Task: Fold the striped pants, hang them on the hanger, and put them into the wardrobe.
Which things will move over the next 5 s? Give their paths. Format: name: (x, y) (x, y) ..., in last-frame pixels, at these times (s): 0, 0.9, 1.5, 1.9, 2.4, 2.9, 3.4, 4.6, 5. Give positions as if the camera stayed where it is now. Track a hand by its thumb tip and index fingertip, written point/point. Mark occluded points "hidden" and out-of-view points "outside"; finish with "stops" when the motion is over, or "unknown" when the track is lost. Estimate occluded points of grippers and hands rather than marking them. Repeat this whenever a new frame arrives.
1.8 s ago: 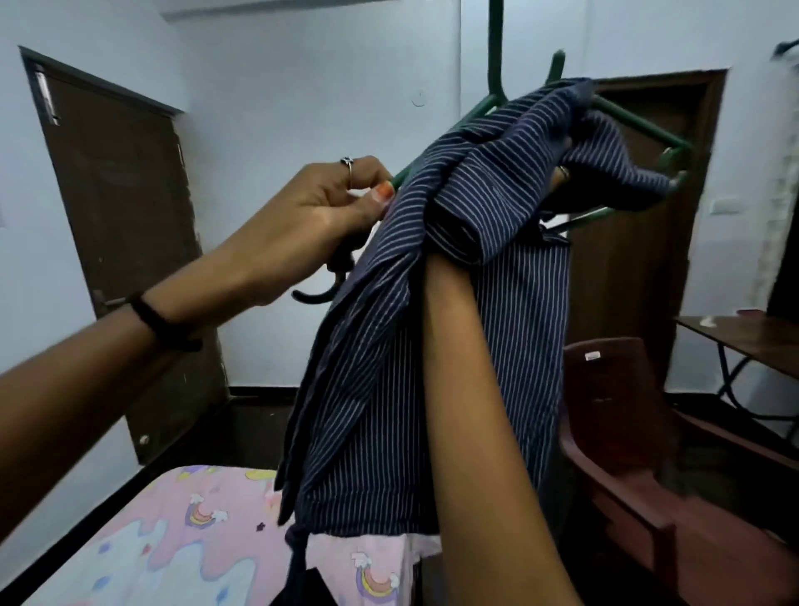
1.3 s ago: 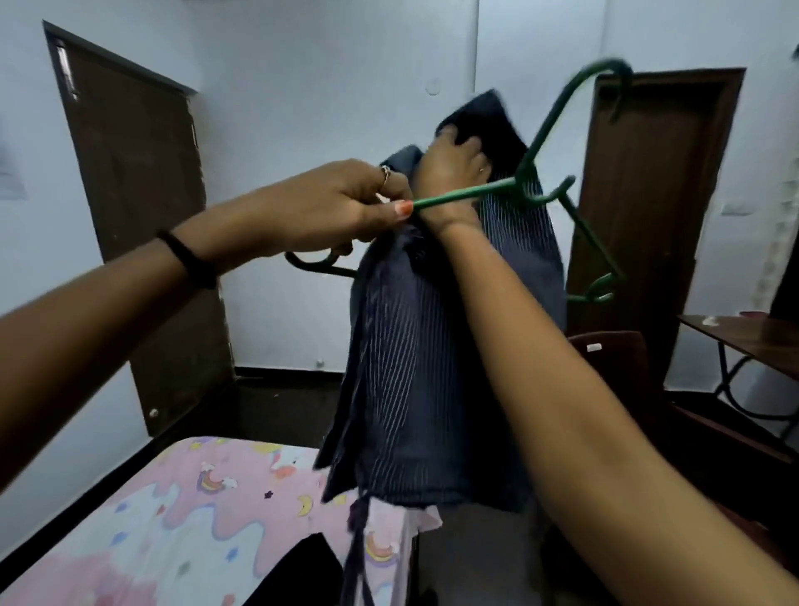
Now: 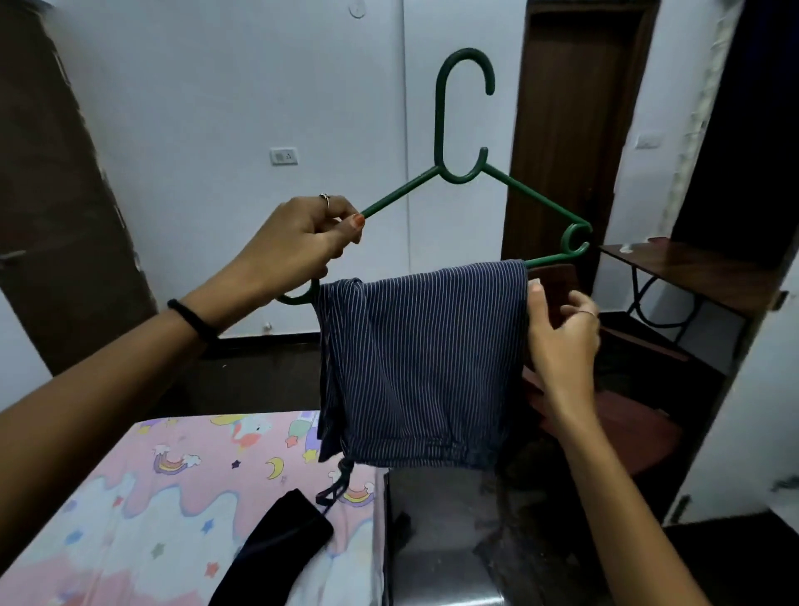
navy striped pants: (422, 362) (795, 360) outside outside outside outside outside outside outside
green plastic hanger: (459, 179) outside outside outside outside outside outside outside outside
left hand: (359, 214)/(361, 241) (698, 222)/(684, 242) outside outside outside outside outside outside outside
right hand: (532, 284)/(550, 297) (634, 292)/(667, 303) outside outside outside outside outside outside outside

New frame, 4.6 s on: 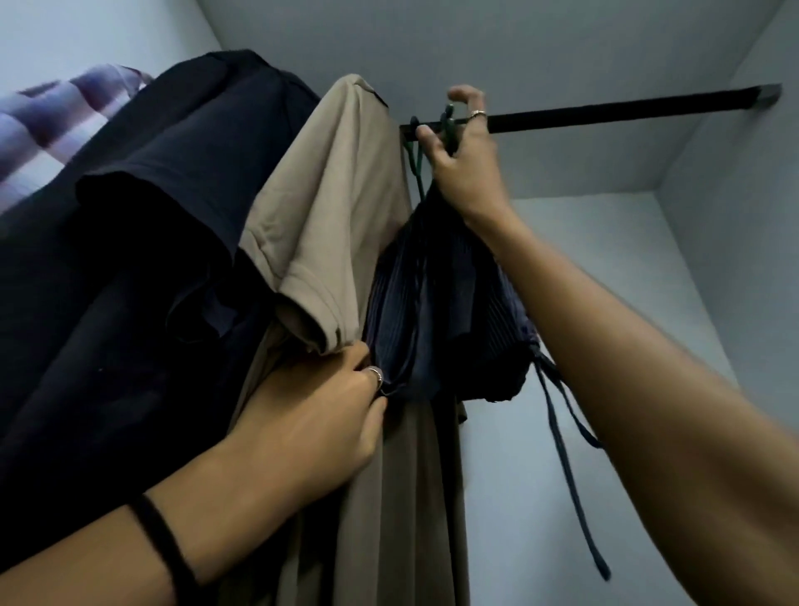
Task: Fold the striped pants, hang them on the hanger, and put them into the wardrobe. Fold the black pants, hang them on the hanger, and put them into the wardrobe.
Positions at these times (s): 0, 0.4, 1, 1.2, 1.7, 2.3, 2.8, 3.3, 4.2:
navy striped pants: (443, 312) (412, 335) (527, 357) hidden hidden hidden hidden hidden hidden
green plastic hanger: (447, 137) (452, 155) hidden hidden hidden hidden hidden hidden hidden
left hand: (384, 398)/(359, 412) (313, 458)/(296, 434) unknown
right hand: (421, 133)/(442, 108) (416, 228)/(436, 228) unknown

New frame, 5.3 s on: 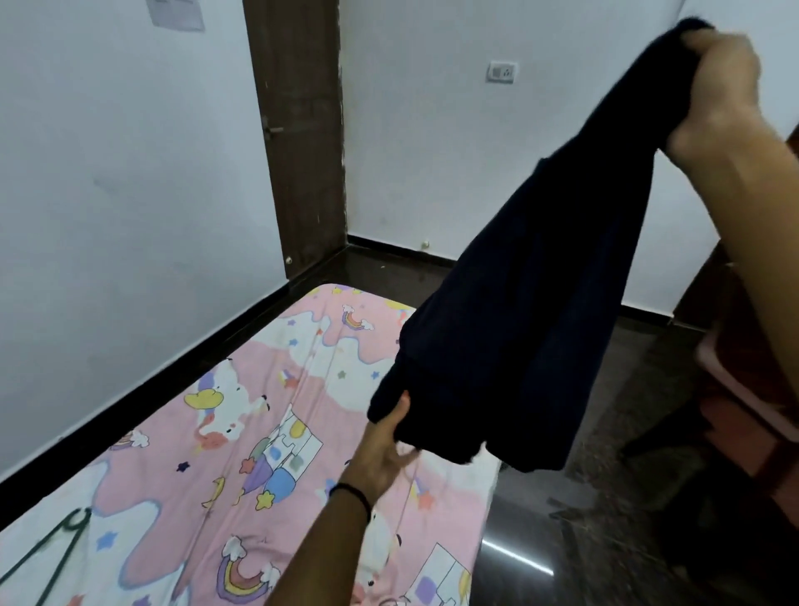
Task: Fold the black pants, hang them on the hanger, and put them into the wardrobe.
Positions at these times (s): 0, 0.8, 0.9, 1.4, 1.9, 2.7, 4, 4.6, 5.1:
black pants: (537, 300) (482, 336) (494, 324) (561, 400) (708, 443) (766, 425) outside outside outside
left hand: (413, 398)/(414, 389) (581, 226)/(553, 228) (608, 223)/(584, 225) (672, 239)/(639, 232) outside outside outside outside/(787, 445) unknown
right hand: (673, 42)/(658, 44) (442, 362)/(552, 265) (475, 323)/(587, 251) (690, 288)/(717, 266) outside outside outside outside unknown

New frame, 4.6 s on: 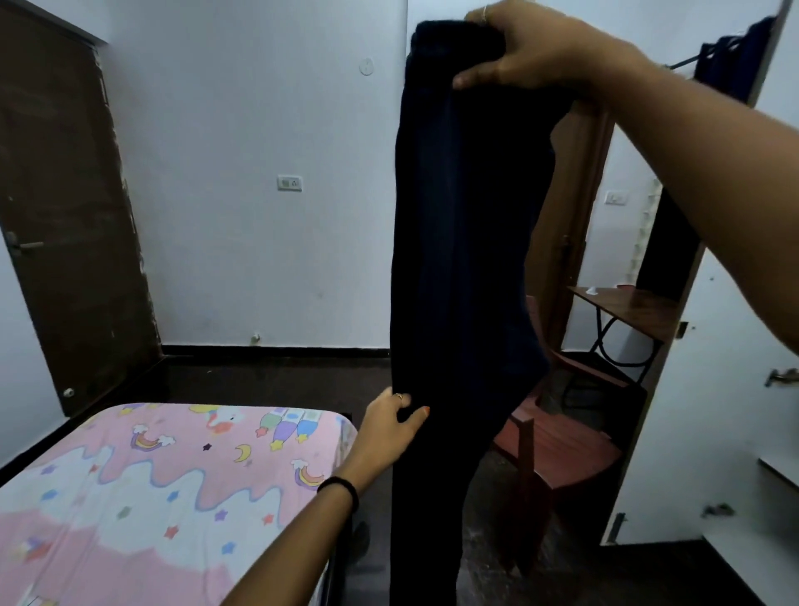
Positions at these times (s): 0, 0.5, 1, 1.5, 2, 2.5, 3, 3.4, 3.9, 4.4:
black pants: (462, 312) (467, 322) (472, 332) (415, 339) (402, 427) (404, 421) (419, 472) (420, 461) (426, 434) (454, 484)

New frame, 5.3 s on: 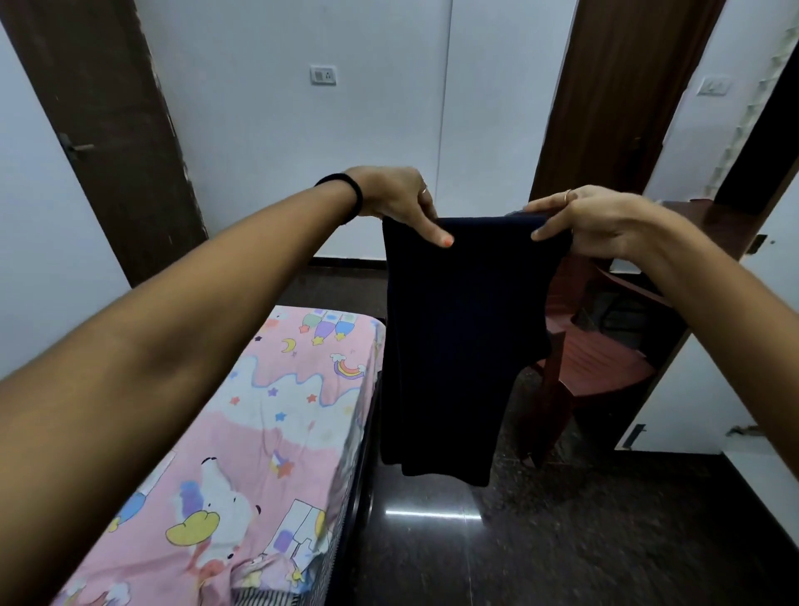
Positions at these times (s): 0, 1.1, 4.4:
black pants: (459, 344) (343, 331) (279, 346)
left hand: (454, 241)/(434, 233) (305, 243)/(303, 229) (206, 305)/(213, 302)
right hand: (537, 244)/(519, 220) (332, 248)/(350, 264) (287, 313)/(284, 321)

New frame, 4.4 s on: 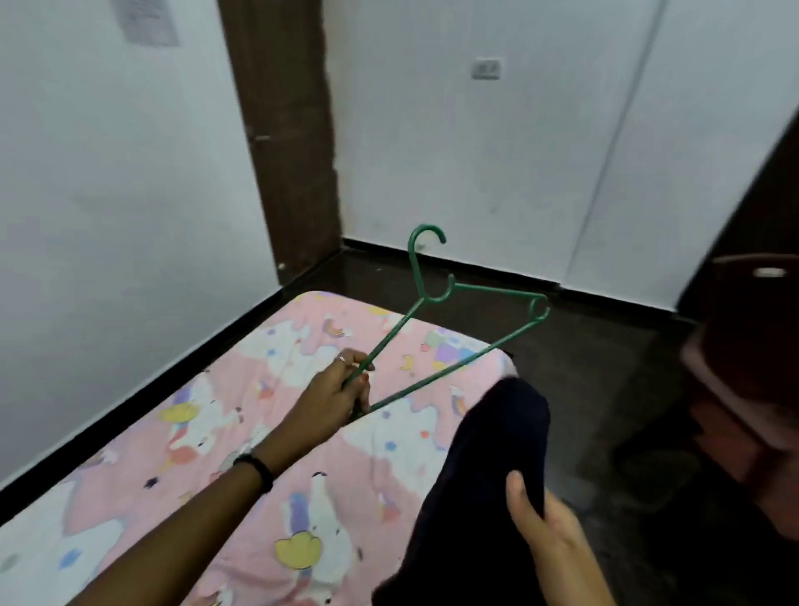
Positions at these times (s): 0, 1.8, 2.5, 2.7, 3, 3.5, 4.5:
black pants: (474, 512) outside outside outside outside outside hidden
right hand: (488, 461)/(479, 464) outside unknown

